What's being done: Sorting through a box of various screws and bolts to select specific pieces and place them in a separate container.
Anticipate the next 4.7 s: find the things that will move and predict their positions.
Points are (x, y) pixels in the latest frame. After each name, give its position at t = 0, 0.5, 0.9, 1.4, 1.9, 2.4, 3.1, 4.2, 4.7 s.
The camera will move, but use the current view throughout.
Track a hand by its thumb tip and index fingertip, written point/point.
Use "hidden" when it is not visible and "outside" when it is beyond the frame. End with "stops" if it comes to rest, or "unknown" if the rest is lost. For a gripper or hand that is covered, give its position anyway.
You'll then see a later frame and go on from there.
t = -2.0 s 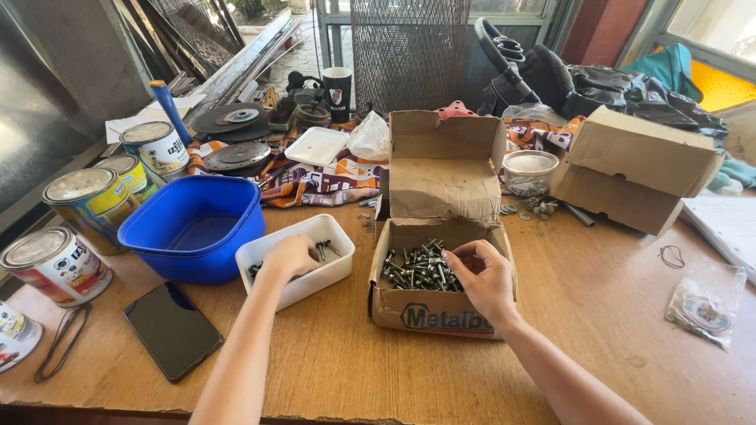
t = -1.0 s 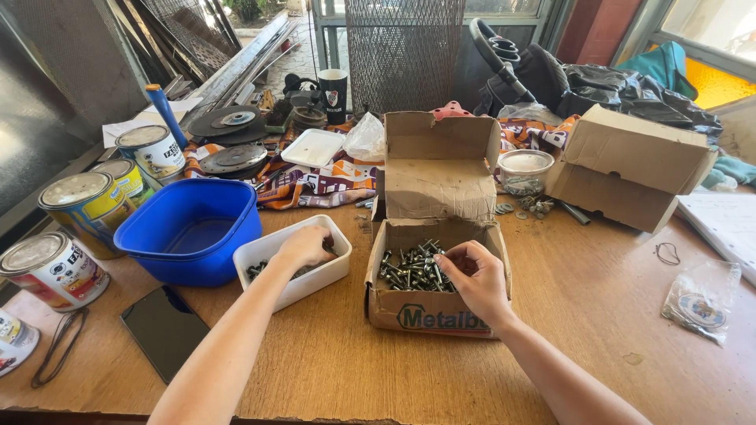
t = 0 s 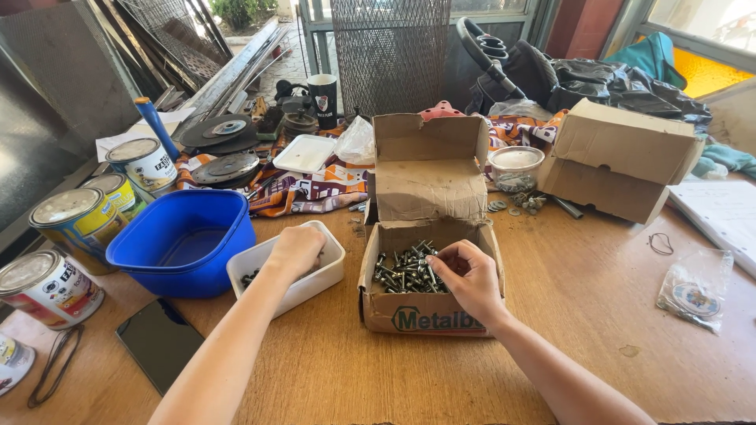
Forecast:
silver hex-head screw: hidden (414, 232) (436, 248) stops
left hand: (311, 260)/(312, 253) (408, 239)/(406, 229) (433, 260)/(429, 247) (435, 258)/(441, 249) (436, 260)/(441, 249) (437, 263)/(443, 250) (436, 260)/(443, 248) (437, 261)/(444, 257) (436, 259)/(441, 254)
right hand: (431, 260)/(436, 261) (440, 250)/(435, 248) (441, 247)/(440, 240) (444, 247)/(437, 235) (440, 248)/(444, 241) (439, 249)/(438, 243) stops

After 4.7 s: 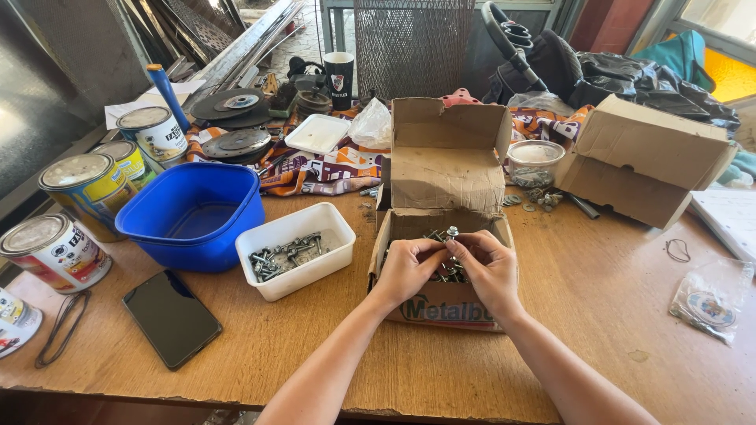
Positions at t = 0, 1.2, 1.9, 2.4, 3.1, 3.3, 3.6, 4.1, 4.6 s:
silver hex-head screw: hidden hidden hidden hidden (381, 216) (440, 237) (457, 234) stops
left hand: (450, 251)/(456, 247) (322, 261)/(324, 251) (337, 259)/(340, 249) (343, 260)/(345, 248) (382, 227)/(385, 211) (441, 240)/(439, 230) (444, 234)/(446, 227) (448, 248)/(450, 241) (450, 252)/(452, 245)

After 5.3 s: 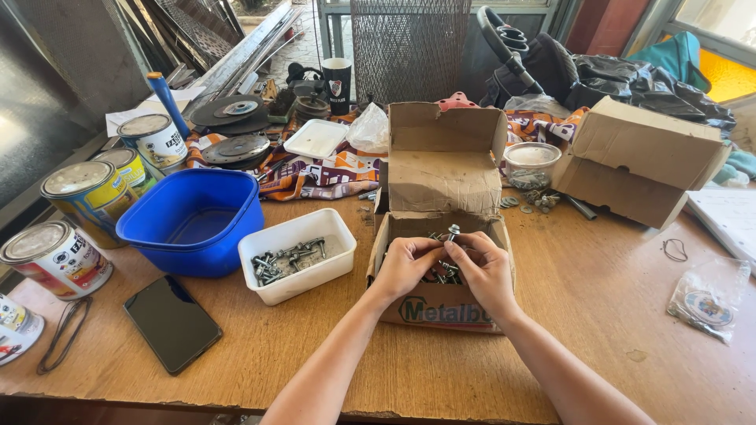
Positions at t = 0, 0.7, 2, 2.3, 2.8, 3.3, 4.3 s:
left hand: (451, 253)/(454, 246) (450, 252)/(456, 246) (332, 236)/(331, 233) (331, 259)/(333, 251) (327, 256)/(320, 244) (325, 249)/(315, 240) (432, 242)/(433, 237)

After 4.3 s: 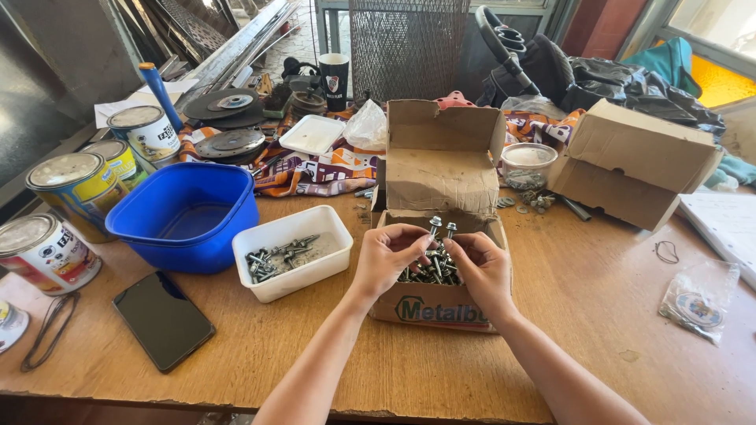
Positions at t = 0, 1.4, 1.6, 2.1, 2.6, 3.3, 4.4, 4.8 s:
silver hex-head screw: (433, 228) (446, 245) (449, 243) (447, 238) (443, 237) (440, 239) (442, 247) (441, 250)
left hand: (431, 242)/(432, 236) (442, 260)/(448, 249) (445, 263)/(447, 250) (441, 257)/(447, 248) (442, 255)/(443, 251) (443, 251)/(446, 249) (434, 252)/(448, 245) (436, 251)/(437, 241)
right hand: (447, 242)/(448, 239) (445, 245)/(449, 243) (448, 241)/(454, 239) (441, 245)/(442, 243) (439, 248)/(442, 243) (437, 249)/(442, 243) stops

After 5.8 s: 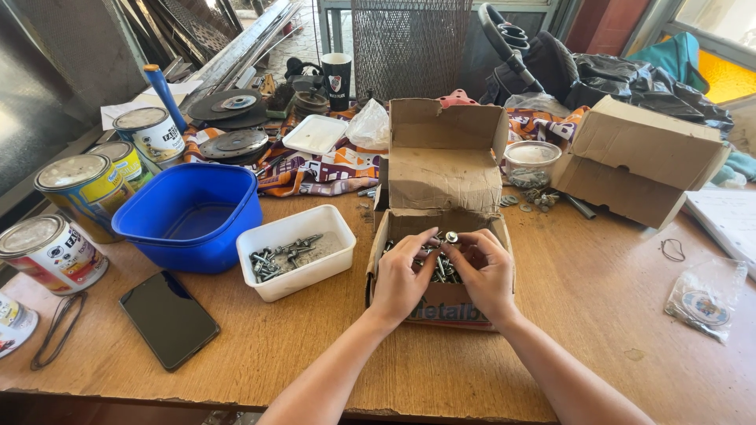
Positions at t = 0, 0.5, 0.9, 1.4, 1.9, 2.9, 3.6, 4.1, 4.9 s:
silver hex-head screw: hidden hidden hidden hidden hidden (325, 217) (446, 240) stops
left hand: (436, 253)/(438, 231) (430, 250)/(434, 227) (430, 249)/(440, 228) (333, 244)/(332, 232) (321, 260)/(315, 251) (321, 224)/(320, 222) (440, 247)/(446, 239) (442, 252)/(447, 245) (444, 249)/(452, 247)
right hand: (442, 245)/(450, 239) (449, 242)/(452, 238) (451, 243)/(458, 239) (450, 247)/(456, 243) (446, 248)/(450, 242) (448, 250)/(451, 242) (457, 238)/(451, 235) (450, 244)/(450, 232) (443, 244)/(448, 234)

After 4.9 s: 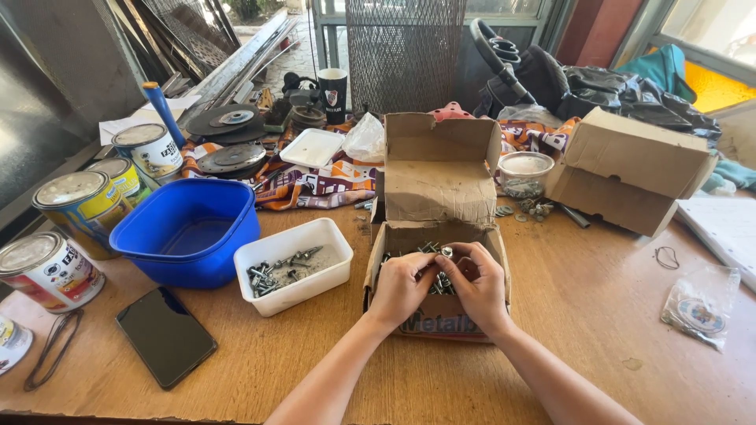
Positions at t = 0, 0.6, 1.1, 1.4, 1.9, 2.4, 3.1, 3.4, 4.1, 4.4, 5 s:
left hand: (441, 262)/(449, 260) (447, 266)/(449, 257) (447, 268)/(454, 261) (447, 271)/(450, 267) (442, 269)/(454, 273) (443, 264)/(446, 259) (440, 263)/(443, 258) (438, 269)/(440, 261) (323, 273)/(328, 261) (328, 274)/(329, 260) (323, 254)/(326, 247)
right hand: (440, 257)/(445, 248) (444, 255)/(441, 252) (443, 259)/(443, 255) (440, 260)/(444, 256) (438, 258)/(443, 255) (435, 262)/(441, 254) (434, 262)/(442, 255) (438, 260)/(444, 253) (436, 260)/(443, 264) stops

